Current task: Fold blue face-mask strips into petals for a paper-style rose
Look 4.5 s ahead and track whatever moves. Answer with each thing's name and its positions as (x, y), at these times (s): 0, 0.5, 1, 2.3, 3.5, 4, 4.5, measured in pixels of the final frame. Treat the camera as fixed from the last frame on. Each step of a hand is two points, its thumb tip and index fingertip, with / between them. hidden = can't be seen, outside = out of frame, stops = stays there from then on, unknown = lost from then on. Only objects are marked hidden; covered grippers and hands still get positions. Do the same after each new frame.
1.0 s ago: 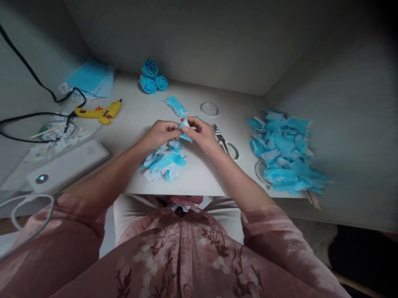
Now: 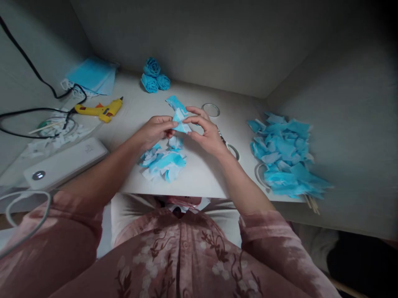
small blue and white mask piece: (181, 123) (183, 128) (184, 127) (185, 134) stops
left hand: (181, 127)/(173, 130) (184, 132)/(176, 135) (187, 129)/(180, 134) (185, 132)/(180, 135) (187, 131)/(179, 135) (187, 133)/(179, 137) (185, 131)/(180, 132)
right hand: (184, 133)/(181, 125) (183, 128)/(183, 127) (184, 124)/(190, 129) (189, 127)/(182, 128) (187, 126)/(185, 117) (184, 127)/(183, 117) (184, 128)/(182, 116)

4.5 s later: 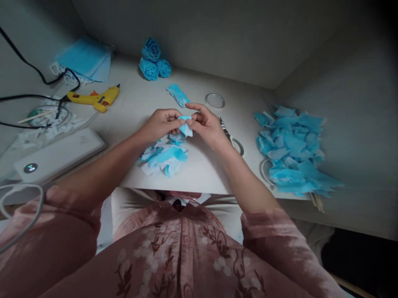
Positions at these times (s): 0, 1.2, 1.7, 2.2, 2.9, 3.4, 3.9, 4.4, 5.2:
small blue and white mask piece: (186, 125) (182, 115) (185, 119) (185, 120) (184, 121) (185, 124) (184, 122) (189, 118) (184, 121)

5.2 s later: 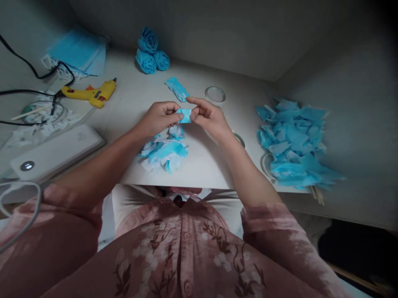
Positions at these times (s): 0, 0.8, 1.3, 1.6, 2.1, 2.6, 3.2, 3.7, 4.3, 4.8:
small blue and white mask piece: (184, 116) (183, 107) (183, 107) (184, 108) (185, 111) (186, 111) (187, 113) stops
tiny white tape piece: hidden hidden hidden hidden hidden hidden (233, 111) (195, 110) (190, 112) (188, 113)
left hand: (184, 117)/(179, 118) (180, 109)/(176, 114) (179, 109)/(176, 116) (180, 110)/(177, 117) (183, 113)/(179, 118) (182, 113)/(180, 119) (186, 116)/(179, 122) (186, 119)/(183, 124) (187, 119)/(183, 124) (186, 114)/(183, 122)
right hand: (188, 114)/(184, 100) (249, 90)/(236, 104) (231, 125)/(227, 121) (229, 121)/(224, 120) (225, 124)/(224, 122) (229, 123)/(225, 123) (237, 109)/(232, 111) (199, 116)/(191, 115) (198, 117)/(189, 117) (195, 118)/(188, 118)

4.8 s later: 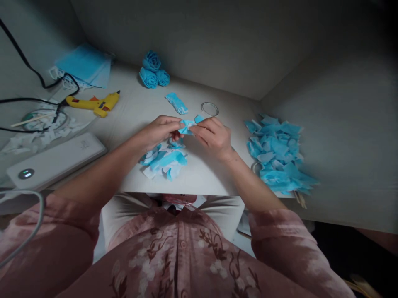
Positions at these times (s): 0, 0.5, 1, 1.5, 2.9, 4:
left hand: (187, 126)/(184, 133) (183, 125)/(180, 134) (191, 129)/(185, 127) (188, 131)/(182, 130) (184, 124)/(178, 126) (185, 128)/(181, 131)
right hand: (195, 130)/(188, 130) (194, 125)/(190, 116) (186, 119)/(184, 108) (187, 127)/(187, 112) (217, 132)/(216, 129) (220, 124)/(215, 124)

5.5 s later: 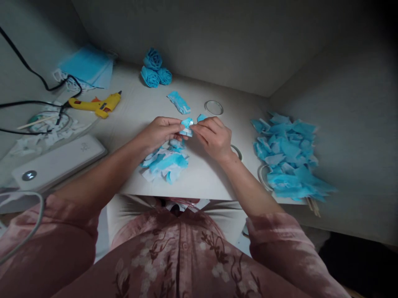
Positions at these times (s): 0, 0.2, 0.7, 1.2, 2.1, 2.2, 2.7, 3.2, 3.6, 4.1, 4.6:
small blue and white mask piece: (186, 127) (185, 124) (189, 129) (190, 128) (190, 134) (190, 134) (191, 135) (189, 135) (188, 136) stops
left hand: (190, 128)/(188, 130) (186, 125)/(185, 128) (189, 130)/(187, 130) (190, 132)/(182, 133) (189, 129)/(192, 126) (189, 130)/(189, 128) (189, 132)/(190, 131) (187, 133)/(192, 130) (187, 134)/(185, 136) stops
right hand: (197, 129)/(189, 128) (198, 132)/(185, 127) (193, 130)/(191, 112) (196, 127)/(190, 115) (188, 132)/(186, 119) (189, 132)/(186, 118) (187, 134)/(186, 119) (186, 134)/(188, 113) (184, 135)/(186, 114) stops

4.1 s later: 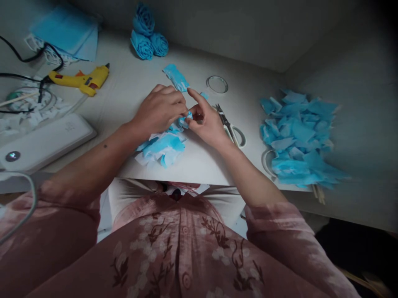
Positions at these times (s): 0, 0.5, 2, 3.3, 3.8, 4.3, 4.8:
small blue and white mask piece: (185, 119) (185, 119) (190, 109) (190, 114) (188, 113) (188, 107) (207, 86)
left hand: (186, 114)/(183, 117) (188, 116)/(182, 118) (187, 111)/(180, 117) (184, 117)/(178, 121) (183, 117)/(177, 119) (184, 112)/(178, 115) (174, 96)/(175, 98)
right hand: (181, 118)/(185, 89) (181, 118)/(185, 90) (191, 105)/(190, 87) (187, 111)/(185, 95) (195, 101)/(191, 89) (197, 100)/(194, 91) (214, 81)/(214, 75)

